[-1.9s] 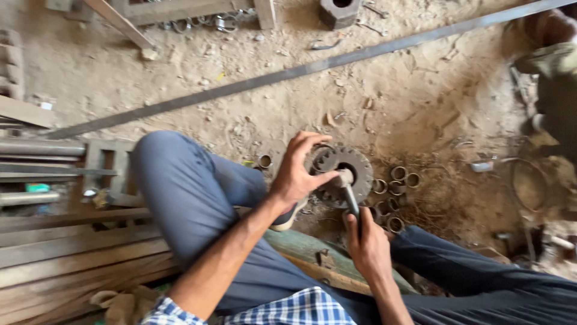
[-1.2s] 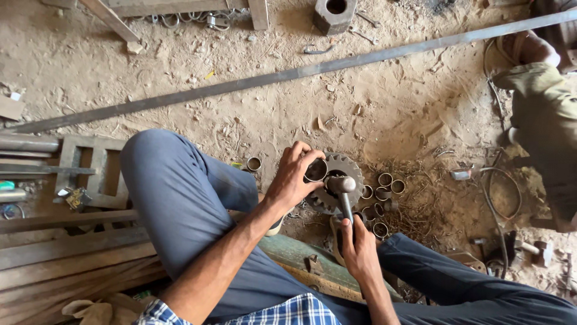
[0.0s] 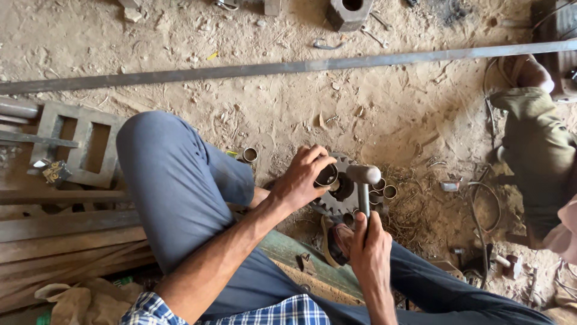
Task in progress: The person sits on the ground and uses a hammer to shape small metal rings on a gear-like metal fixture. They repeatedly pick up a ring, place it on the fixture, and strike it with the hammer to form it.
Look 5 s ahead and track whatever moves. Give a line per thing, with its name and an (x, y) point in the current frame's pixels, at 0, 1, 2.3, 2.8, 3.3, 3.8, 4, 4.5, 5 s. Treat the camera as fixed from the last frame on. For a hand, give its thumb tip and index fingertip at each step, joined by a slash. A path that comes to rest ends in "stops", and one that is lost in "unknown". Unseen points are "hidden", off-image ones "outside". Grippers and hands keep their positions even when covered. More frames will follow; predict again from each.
ball-peen hammer with metal handle: (363, 199) (363, 197) (372, 193) (369, 207) (376, 202) (369, 194) (377, 212) (375, 212) (355, 189)
left hand: (328, 189)/(332, 160) (333, 185)/(325, 160) (333, 181)/(320, 160) (338, 182)/(323, 149) (331, 181)/(323, 152) (334, 183)/(324, 153) (334, 185)/(329, 151) (338, 185)/(323, 156) (335, 185)/(324, 160)
right hand: (361, 215)/(360, 226) (358, 207)/(359, 216) (365, 205)/(366, 213) (361, 220)/(369, 220) (375, 219)/(368, 227) (368, 211)/(363, 220) (373, 226)/(370, 236) (371, 222)/(364, 240) (353, 204)/(352, 208)

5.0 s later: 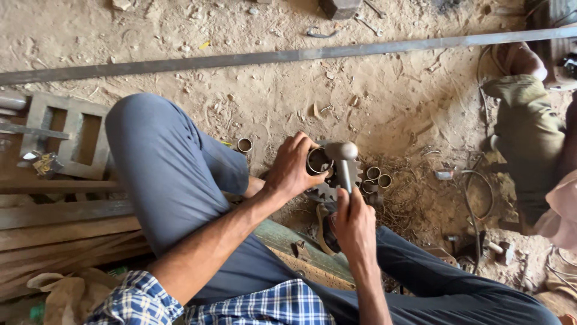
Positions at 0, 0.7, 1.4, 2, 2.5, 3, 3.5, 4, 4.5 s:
ball-peen hammer with metal handle: (345, 177) (356, 202) (352, 185) (371, 202) (366, 201) (379, 197) (375, 195) (362, 201) (362, 197)
short metal ring: (319, 161) (318, 151) (323, 157) (323, 155) stops
left hand: (326, 174)/(315, 149) (328, 165)/(319, 137) (334, 173)/(327, 143) (331, 170)/(324, 136) (334, 166)/(323, 138) (331, 167)/(321, 139) (333, 162)/(322, 133) (325, 166)/(322, 131) (329, 168)/(321, 135)
right hand: (343, 192)/(343, 197) (354, 215)/(351, 228) (347, 198)/(345, 208) (367, 214)/(369, 222) (367, 213)/(366, 228) (366, 203)/(377, 195) (367, 215)/(367, 221) (357, 214)/(364, 217) (358, 216)/(369, 210)

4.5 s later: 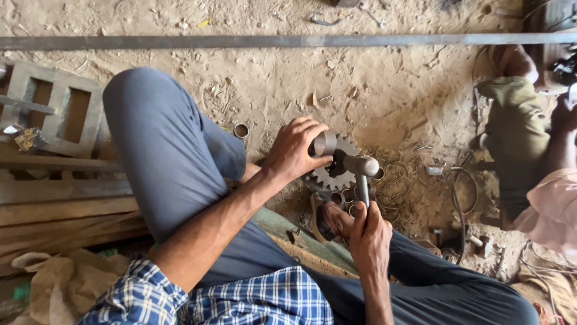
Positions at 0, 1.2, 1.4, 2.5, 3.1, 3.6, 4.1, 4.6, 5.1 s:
ball-peen hammer with metal handle: (362, 190) (369, 199) (359, 201) (351, 170) (358, 201) (362, 204) (353, 200) (351, 224) (351, 224)
short metal ring: (324, 144) (321, 133) (321, 135) (320, 146) (316, 139) (274, 138) (236, 136) stops
left hand: (331, 160)/(325, 126) (329, 151)/(325, 114) (332, 152)/(329, 113) (324, 161)/(324, 132) (319, 154)/(320, 125) (271, 131)/(263, 98) (312, 138)/(313, 128) (355, 157)/(363, 147) (352, 165)/(363, 148)
right hand: (358, 209)/(369, 204) (364, 214)/(368, 227) (356, 213)/(363, 226) (350, 187)/(357, 196) (352, 214)/(361, 218) (354, 215)/(361, 224) (352, 218)/(370, 197) (393, 200)/(392, 187) (359, 193)/(374, 188)

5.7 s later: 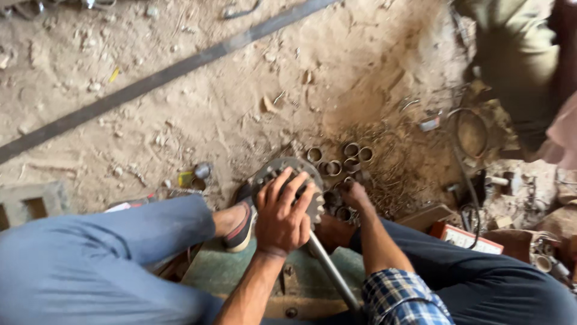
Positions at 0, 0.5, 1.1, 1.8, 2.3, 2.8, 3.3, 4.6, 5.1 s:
ball-peen hammer with metal handle: (326, 263) (326, 263) (326, 263) (304, 246) (303, 239) (298, 236) (304, 250) (348, 229) (348, 229)
short metal ring: (347, 183) (345, 192) (346, 221) (285, 244) (290, 248) (285, 244) (260, 239) (246, 207) (247, 229)
left hand: (304, 209)/(311, 183) (305, 213)/(312, 188) (301, 283)/(301, 218) (282, 267)/(296, 230) (284, 248)/(305, 235) (284, 242)/(300, 231) (260, 239)/(276, 219) (223, 202)/(250, 194) (220, 224)/(250, 213)
right hand: (339, 189)/(338, 184) (344, 190)/(345, 184) (355, 250)/(356, 237) (294, 275)/(292, 262) (285, 287)/(296, 274) (287, 281)/(295, 271) (308, 255)/(309, 248) (331, 274)/(328, 250) (267, 309)/(251, 304)

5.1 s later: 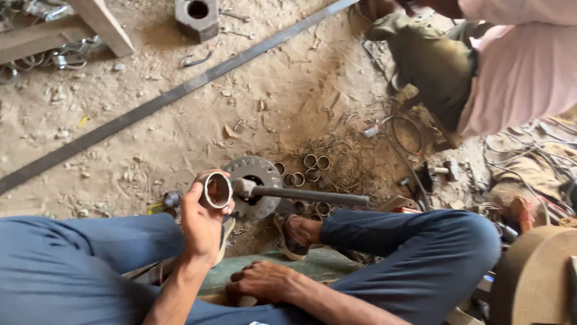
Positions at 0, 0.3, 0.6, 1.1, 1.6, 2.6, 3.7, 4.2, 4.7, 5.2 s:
short metal ring: (216, 190) (219, 197) (197, 198) (223, 202) (235, 206) (231, 202) (231, 202) (230, 205) (229, 213) (236, 204)
flat metal hand file: hidden hidden (237, 277) (275, 209) (262, 211) (251, 211) (251, 211) (249, 212) (253, 217) (257, 210)
left hand: (194, 186)/(217, 177) (201, 189)/(227, 182) (181, 196)/(201, 178) (237, 218)/(224, 189) (244, 218)/(231, 190) (237, 214)/(233, 182) (239, 212)/(236, 184) (235, 213)/(232, 191) (243, 217)/(237, 190) (241, 221)/(235, 188)
right hand: (249, 296)/(233, 293) (224, 308)/(208, 304) (249, 288)/(245, 272) (286, 225)/(283, 208) (263, 225)/(260, 205) (259, 239)/(253, 206) (257, 236)/(253, 205) (258, 241)/(252, 209) (261, 243)/(255, 209) (271, 243)/(259, 208)

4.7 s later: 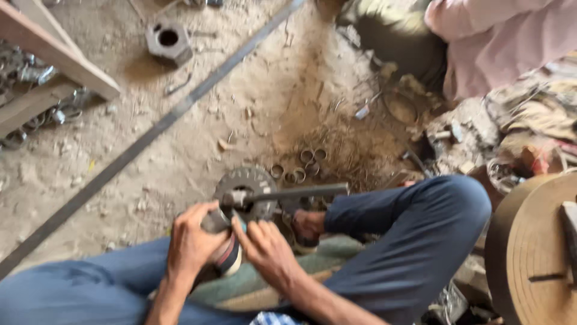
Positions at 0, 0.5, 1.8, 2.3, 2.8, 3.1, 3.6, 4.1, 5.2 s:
short metal ring: (215, 222) (220, 212) (222, 218) (221, 218) (224, 218) (224, 216) (225, 213) (221, 213) (219, 210)
flat metal hand file: (237, 221) (239, 214) (238, 218) (235, 217) (244, 214) (245, 211) (243, 217) (234, 213) (237, 210)
right hand: (252, 244)/(236, 214) (260, 242)/(239, 212) (261, 239)/(238, 213) (265, 237)/(238, 209) (266, 236)/(241, 210) (269, 235)/(243, 210) (259, 235)/(239, 213) (254, 231)/(236, 210) (258, 226)/(238, 207)

